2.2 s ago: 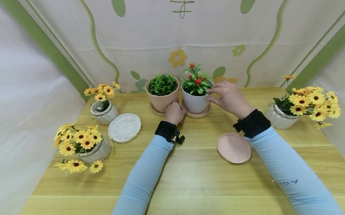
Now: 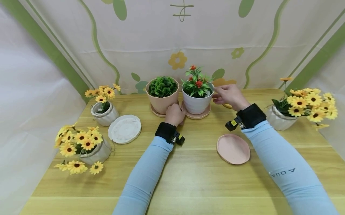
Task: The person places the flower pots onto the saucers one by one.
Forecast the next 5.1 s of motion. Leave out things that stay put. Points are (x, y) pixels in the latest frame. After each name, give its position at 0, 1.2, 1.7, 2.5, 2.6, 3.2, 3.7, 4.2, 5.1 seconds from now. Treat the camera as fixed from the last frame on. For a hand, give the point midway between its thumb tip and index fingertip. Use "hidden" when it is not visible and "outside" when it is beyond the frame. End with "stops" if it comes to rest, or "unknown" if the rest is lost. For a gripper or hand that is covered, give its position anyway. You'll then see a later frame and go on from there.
left hand: (184, 113) (184, 113) (184, 114) (187, 115) (189, 113) (185, 113) (166, 114) (148, 113) (142, 111)
right hand: (215, 88) (224, 91) (233, 102) (237, 108) (237, 108) (232, 113) (228, 118) (226, 118) (237, 116)

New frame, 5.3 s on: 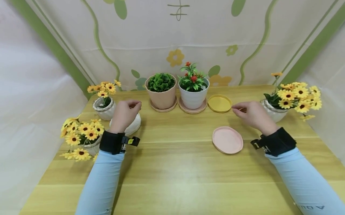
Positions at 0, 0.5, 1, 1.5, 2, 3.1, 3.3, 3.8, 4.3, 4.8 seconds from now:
small white pot with yellow daisies: (105, 104) (105, 104) (105, 104) (105, 104) (109, 99) (110, 99) (110, 99) (110, 99) (110, 80) (134, 68)
left hand: (140, 103) (122, 95) (81, 74) (73, 92) (93, 103) (97, 107) (98, 107) (96, 105) (91, 92) (103, 79)
right hand: (234, 109) (237, 102) (234, 104) stops

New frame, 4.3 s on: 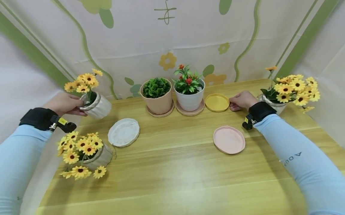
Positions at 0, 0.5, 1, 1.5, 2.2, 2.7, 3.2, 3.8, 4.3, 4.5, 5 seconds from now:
small white pot with yellow daisies: (93, 99) (107, 87) (170, 98) (195, 97) (212, 93) (224, 91) (229, 89) (230, 89) (226, 91) stops
left hand: (85, 104) (95, 89) (156, 98) (183, 97) (194, 91) (207, 89) (215, 88) (220, 90) (216, 91) (216, 91) (218, 93)

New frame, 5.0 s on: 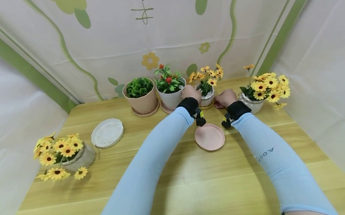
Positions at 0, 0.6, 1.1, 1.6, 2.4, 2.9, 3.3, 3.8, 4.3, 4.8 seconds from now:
left hand: (199, 92) (201, 92) (200, 91) (201, 91) (188, 102) (170, 117) (159, 123) (147, 123) (125, 116) (122, 115)
right hand: (215, 98) (217, 98) (217, 98) (217, 98) (219, 101) (217, 109) (214, 119) (213, 126) stops

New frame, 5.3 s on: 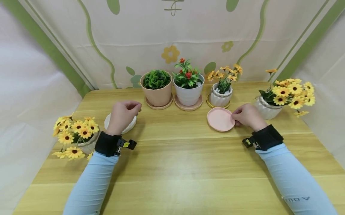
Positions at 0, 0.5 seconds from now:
left hand: (140, 105) (148, 109)

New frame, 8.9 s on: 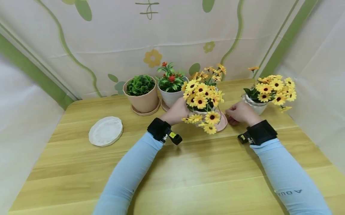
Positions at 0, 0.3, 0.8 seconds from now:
pink saucer: (218, 121) (215, 124) (213, 126)
large white pot with yellow daisies and twine: (203, 107) (209, 106) (216, 107)
left hand: (201, 104) (208, 103) (213, 105)

